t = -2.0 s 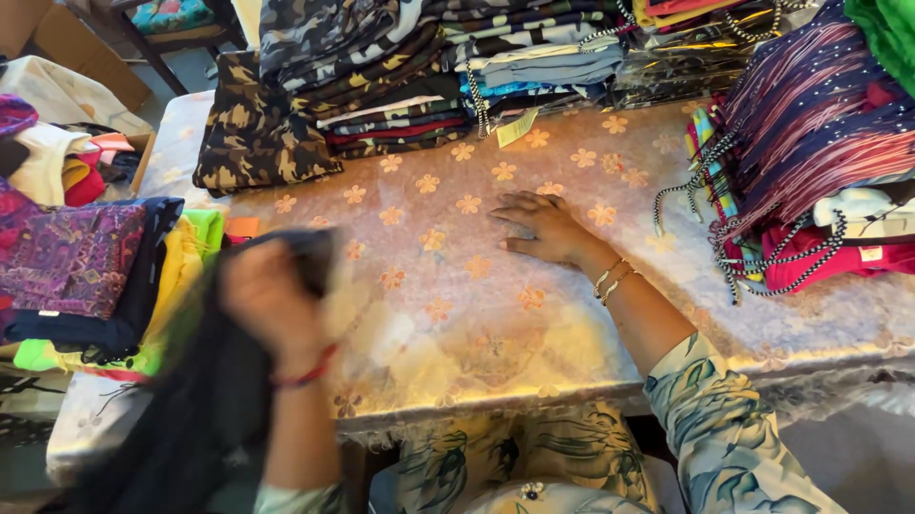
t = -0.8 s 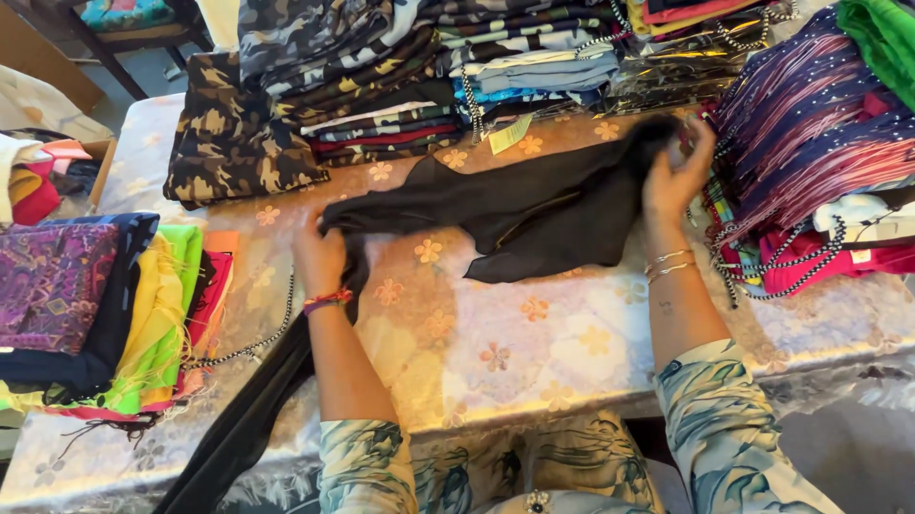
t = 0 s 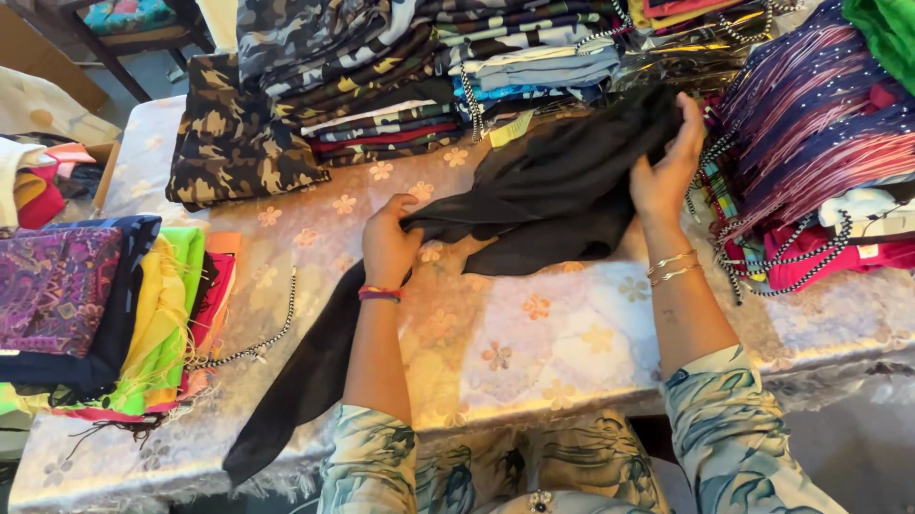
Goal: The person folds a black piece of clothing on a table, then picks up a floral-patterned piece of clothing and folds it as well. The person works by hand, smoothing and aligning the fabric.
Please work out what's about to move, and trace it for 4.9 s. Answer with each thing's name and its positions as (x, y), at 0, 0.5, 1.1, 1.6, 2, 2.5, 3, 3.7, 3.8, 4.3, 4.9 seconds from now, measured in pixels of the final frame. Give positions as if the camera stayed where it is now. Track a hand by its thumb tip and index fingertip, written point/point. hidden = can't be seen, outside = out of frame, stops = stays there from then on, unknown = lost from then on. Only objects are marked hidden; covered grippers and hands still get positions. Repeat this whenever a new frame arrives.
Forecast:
black sheer cloth: (500, 207) (502, 204) (512, 197) (513, 195) (512, 196) (514, 216) (528, 203) (536, 191) (529, 187) (543, 208) (522, 211)
left hand: (418, 232)/(416, 202) (410, 226)/(411, 206) (505, 259)/(492, 214) (491, 239)/(484, 211) (511, 257)/(509, 208) (480, 230)/(472, 219) (390, 210)/(384, 191) (509, 238)/(502, 235) (501, 236)/(494, 230) (414, 200)/(410, 198) (314, 194)/(322, 194)
right hand: (637, 146)/(668, 102) (515, 243)/(508, 204) (512, 233)/(512, 223) (513, 232)/(513, 222) (511, 253)/(502, 241) (538, 201)/(536, 194) (656, 132)/(658, 131) (520, 240)/(512, 223) (535, 220)/(530, 211) (584, 168)/(585, 160) (546, 191)/(543, 182)

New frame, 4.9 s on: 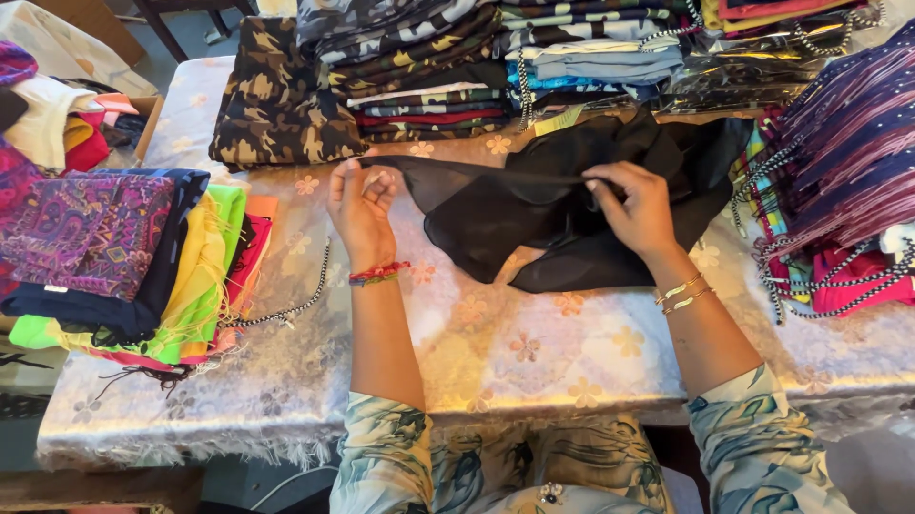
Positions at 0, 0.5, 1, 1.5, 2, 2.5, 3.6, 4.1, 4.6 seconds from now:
black sheer cloth: (565, 203) (596, 180) (592, 180) (588, 177) (552, 207) (572, 182) (551, 214) (508, 199) (533, 200)
left hand: (355, 163)/(362, 164) (547, 221)/(530, 176) (552, 235)/(542, 215) (518, 202)/(518, 196) (361, 160)/(365, 160) (486, 180)/(482, 185) (436, 166)/(442, 168) (299, 169)/(315, 184) (385, 160)/(389, 182)
right hand: (592, 184)/(589, 175) (559, 224)/(554, 191) (555, 232)/(538, 198) (571, 212)/(561, 188) (642, 163)/(634, 151) (561, 215)/(559, 211) (583, 205)/(582, 187) (563, 228)/(564, 207) (553, 241)/(552, 231)

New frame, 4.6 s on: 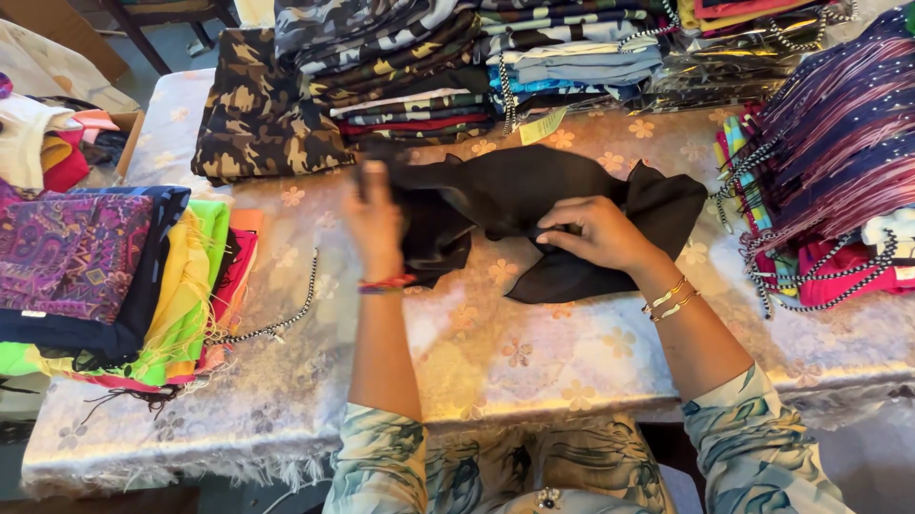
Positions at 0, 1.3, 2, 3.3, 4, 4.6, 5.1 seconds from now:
black sheer cloth: (522, 200) (471, 211) (495, 199) (484, 204) (436, 197) (443, 200) (444, 197)
left hand: (373, 164)/(378, 186) (344, 165)/(349, 159) (530, 218)/(522, 209) (411, 170)/(421, 181) (415, 175)/(399, 156) (343, 168)/(339, 163) (412, 172)/(417, 161)
right hand: (544, 240)/(542, 230) (547, 241)/(544, 216) (543, 226)/(542, 215) (598, 181)/(594, 179) (545, 247)/(556, 244) (598, 198)/(580, 196) (555, 213)/(546, 207)

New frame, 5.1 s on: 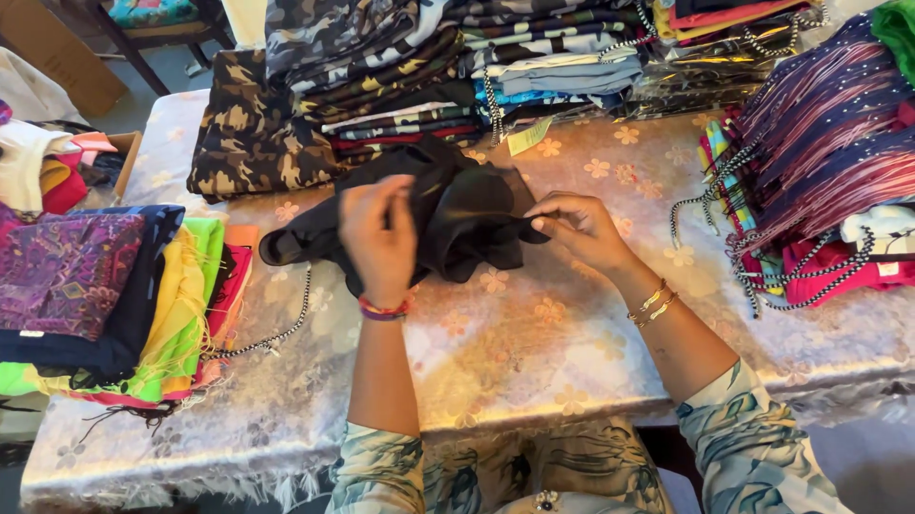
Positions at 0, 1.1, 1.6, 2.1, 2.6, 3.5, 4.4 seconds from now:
black sheer cloth: (429, 211) (409, 219) (408, 221) (409, 221) (422, 225) (421, 226) (415, 221)
left hand: (394, 189)/(398, 178) (517, 231)/(520, 221) (510, 230)/(508, 213) (528, 246)/(523, 240) (564, 276)/(575, 253) (502, 234)/(503, 205) (498, 232)/(494, 225)
right hand: (538, 222)/(529, 216) (536, 235)/(527, 230) (535, 236)/(532, 231) (533, 256)/(535, 247) (548, 247)/(526, 227) (532, 221)/(533, 212) (517, 247)/(519, 234)

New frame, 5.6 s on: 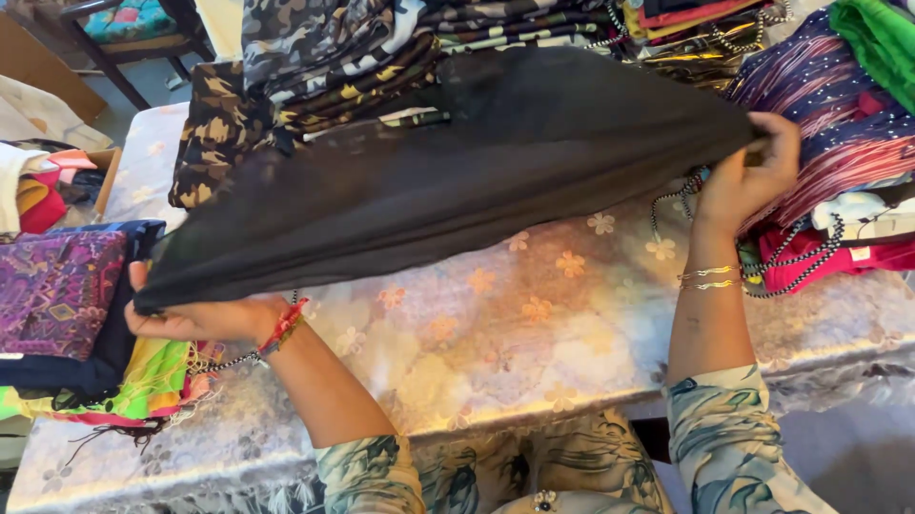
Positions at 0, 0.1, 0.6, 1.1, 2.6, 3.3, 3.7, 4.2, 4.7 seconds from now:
black sheer cloth: (457, 171) (467, 180) (451, 224) (477, 196) (480, 237) (505, 238) (494, 258) stops
left hand: (146, 288)/(138, 286) (149, 283)/(144, 285) (249, 225)/(240, 218) (529, 246)/(501, 219) (434, 281)/(465, 273) (531, 313)/(525, 305) (474, 227)/(481, 211) (494, 234)/(501, 213) (497, 227)/(493, 197)
right hand: (737, 128)/(748, 118) (704, 145)/(702, 129) (593, 194)/(578, 184) (544, 211)/(542, 203) (604, 228)/(593, 232) (723, 142)/(718, 139) (605, 170)/(615, 139) (523, 220)/(520, 185) (516, 226)/(510, 193)

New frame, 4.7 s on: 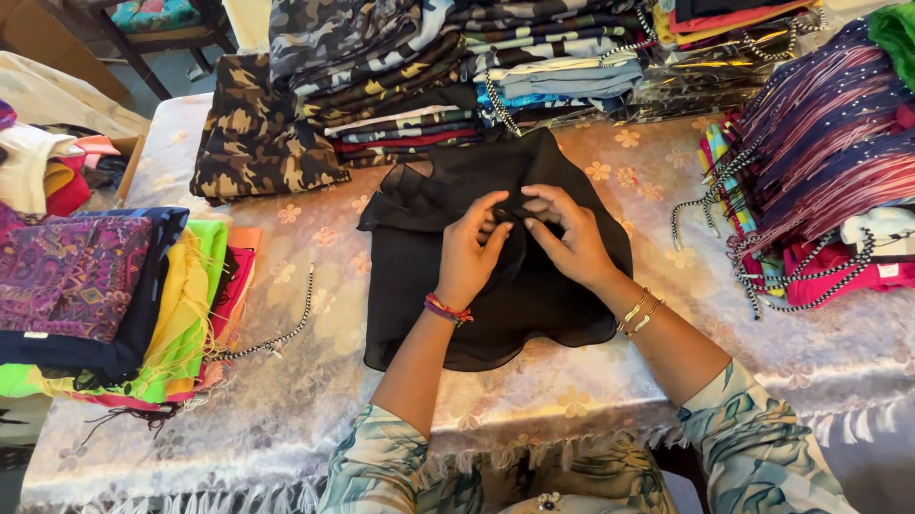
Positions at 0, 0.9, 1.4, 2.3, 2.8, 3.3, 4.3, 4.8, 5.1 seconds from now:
black sheer cloth: (500, 257) (485, 248) (371, 236) (467, 204) (500, 135) (487, 195) (501, 213) (494, 202) (485, 199)
left hand: (511, 225)/(507, 194) (466, 201)/(465, 194) (199, 244)/(188, 241) (274, 211)/(264, 195) (292, 205)/(282, 197) (313, 216)/(318, 204) (394, 214)/(370, 181) (518, 286)/(527, 230) (488, 258)/(503, 220)
right hand: (530, 224)/(525, 190) (491, 288)/(481, 267) (496, 317)/(482, 280) (686, 152)/(672, 157) (698, 160)/(684, 157) (670, 194)/(654, 199) (587, 193)/(610, 132) (602, 172)/(637, 126) (544, 266)/(528, 216)

